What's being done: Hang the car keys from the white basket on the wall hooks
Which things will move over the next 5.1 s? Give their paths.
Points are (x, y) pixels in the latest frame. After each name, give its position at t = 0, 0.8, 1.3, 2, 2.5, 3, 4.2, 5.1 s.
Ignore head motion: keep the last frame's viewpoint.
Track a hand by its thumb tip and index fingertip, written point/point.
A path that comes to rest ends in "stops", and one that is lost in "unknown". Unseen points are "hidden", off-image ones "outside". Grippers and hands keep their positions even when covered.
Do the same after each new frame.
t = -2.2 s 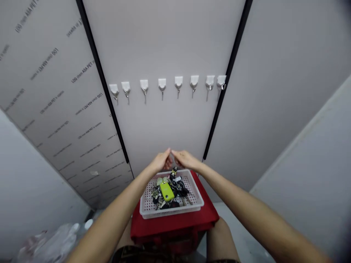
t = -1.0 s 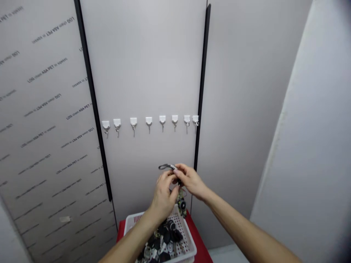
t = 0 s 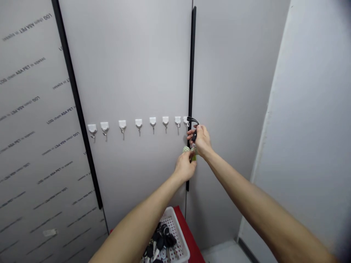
keychain with lime-green tag, bow and black strap: (194, 150) (195, 161) (187, 168) (182, 167) stops
bunch of wide black-headed keys: hidden hidden hidden (154, 237) (162, 208) (166, 181) (179, 137) (179, 137)
black keys on a silver clip: hidden hidden hidden hidden hidden hidden (159, 247) (155, 223)
left hand: (195, 163)/(196, 155) (192, 167)/(194, 158) (180, 179)/(181, 170) (146, 233)/(151, 220) (157, 210)/(159, 204) (158, 181)/(159, 178) (153, 243)/(157, 233) (151, 217)/(154, 223)
right hand: (197, 127)/(193, 130) (195, 129)/(192, 132) (188, 142)/(184, 144) (159, 228)/(158, 231) (156, 201)/(158, 202) (166, 175)/(167, 178) (166, 237)/(163, 230) (157, 220)/(154, 219)

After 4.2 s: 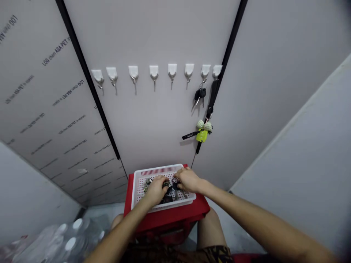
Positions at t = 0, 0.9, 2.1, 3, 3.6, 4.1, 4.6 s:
black keys on a silver clip: (172, 189) (170, 173) (184, 102) stops
black keys with oval fob: hidden hidden hidden (163, 189) (164, 165) (168, 129) (171, 91)
left hand: (167, 186)/(170, 180) (167, 169)/(169, 173) (165, 157)/(166, 150) (158, 189)/(161, 184) (167, 171)/(169, 162) (169, 126)/(170, 133) (169, 90)/(172, 93)
right hand: (178, 183)/(175, 179) (172, 171)/(169, 170) (183, 123)/(181, 116) (168, 188)/(163, 183) (163, 156)/(164, 158) (171, 117)/(172, 118) (174, 75)/(172, 74)

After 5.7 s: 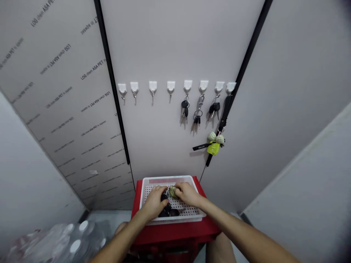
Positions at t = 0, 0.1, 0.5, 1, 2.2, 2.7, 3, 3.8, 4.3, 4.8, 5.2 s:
keys with gold charm: (172, 192) (173, 187) (178, 171) (167, 178) (169, 110) (170, 115) stops
bunch of slim black-headed keys: hidden hidden hidden hidden (160, 203) (160, 203) (160, 203) (165, 185) (166, 178) (163, 181) (160, 180)
left hand: (168, 201)/(168, 189) (169, 198)/(170, 189) (170, 174)/(172, 177) (175, 167)/(173, 165) (169, 116)/(167, 107) (162, 132)/(161, 123) (160, 188)/(164, 180) (164, 191)/(168, 187) (164, 180)/(167, 179) (162, 180)/(163, 182) (161, 177)/(161, 180)
right hand: (174, 189)/(174, 195) (174, 183)/(173, 189) (184, 164)/(181, 169) (170, 176)/(168, 175) (175, 94)/(174, 96) (176, 108)/(173, 103) (168, 204)/(164, 196) (172, 173)/(173, 175) (171, 180)/(164, 170) (166, 183)/(165, 178) (166, 177)/(164, 180)

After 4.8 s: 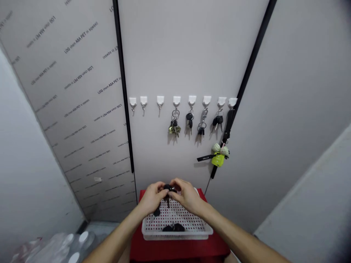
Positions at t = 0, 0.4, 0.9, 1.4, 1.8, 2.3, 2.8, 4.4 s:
bunch of slim black-headed keys: (168, 191) (165, 191) (155, 147) (158, 112) (158, 118) stops
keys with large round black head: (174, 228) (174, 228) (174, 228) (174, 228) (174, 228) (172, 222) (168, 201) (142, 118)
left hand: (167, 190)/(168, 192) (166, 188)/(166, 191) (150, 146)/(154, 145) (156, 118)/(156, 115) (158, 159)/(159, 155) (170, 231)/(173, 226) (166, 195)/(167, 199) (143, 109)/(140, 110)
right hand: (171, 193)/(170, 189) (171, 187)/(169, 190) (157, 140)/(158, 142) (162, 106)/(157, 105) (167, 159)/(163, 155) (178, 233)/(175, 228) (170, 199)/(168, 196) (144, 115)/(140, 111)

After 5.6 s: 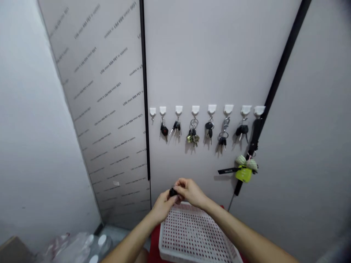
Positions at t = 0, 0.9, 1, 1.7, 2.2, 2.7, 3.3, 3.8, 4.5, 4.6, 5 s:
small black key set: (173, 192) (150, 115) (149, 116) (153, 120) (154, 125) stops
left hand: (179, 197)/(181, 196) (152, 116)/(153, 120) (151, 119)/(152, 121) (153, 122)/(153, 126) (162, 156)/(158, 161) (192, 119)/(196, 143) (185, 133)/(186, 155) (186, 127)/(172, 107) (192, 130)/(177, 110) (190, 129)/(175, 107) (185, 133)/(175, 115)
right hand: (174, 188)/(175, 191) (167, 157)/(164, 152) (169, 160)/(166, 157) (173, 168)/(169, 168) (187, 159)/(187, 166) (224, 118)/(217, 140) (203, 129)/(202, 149) (208, 124)/(222, 103) (205, 132)/(217, 108) (209, 133)/(221, 107) (203, 134)/(210, 114)

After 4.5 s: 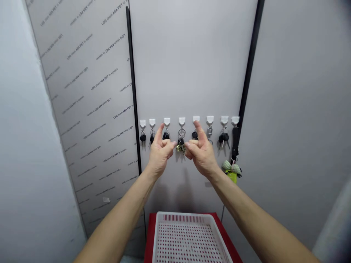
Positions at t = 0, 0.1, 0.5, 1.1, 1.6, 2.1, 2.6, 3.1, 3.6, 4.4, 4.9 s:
black keys on a silver clip: (210, 134) (210, 134) (210, 134) (210, 134) (210, 134) (210, 134) (210, 134) (210, 134) (210, 134) (210, 134) (221, 142)
black keys with oval fob: (195, 136) (195, 136) (195, 136) (195, 136) (195, 136) (195, 136) (195, 136) (195, 136) (201, 130) (208, 244) (208, 244)
keys with gold charm: (181, 145) (181, 145) (181, 145) (181, 145) (181, 145) (181, 145) (181, 145) (181, 145) (181, 145) (194, 142) (195, 124)
bunch of slim black-headed keys: (166, 135) (166, 135) (166, 135) (165, 135) (159, 129) (180, 217) (186, 246) (188, 246) hidden hidden hidden
keys with large round black head: (152, 138) (152, 138) (152, 138) (152, 138) (152, 138) (158, 139) (163, 140) (146, 134) (190, 252) hidden hidden
small black key set: (143, 137) (143, 137) (143, 137) (143, 137) (145, 120) (151, 124) (156, 128) (146, 126) (186, 242) hidden hidden
left hand: (176, 143)/(163, 124) (173, 142)/(161, 122) (171, 145)/(162, 129) (152, 141)/(150, 140) (145, 123)/(145, 130) unknown
right hand: (188, 144)/(197, 122) (190, 145)/(199, 122) (187, 145)/(192, 127) (166, 138)/(168, 135) (160, 125)/(160, 127) (182, 211)/(179, 213) (194, 240)/(189, 244) (187, 183)/(184, 179) (199, 131)/(199, 134) (203, 198)/(199, 195) (215, 132)/(213, 134)

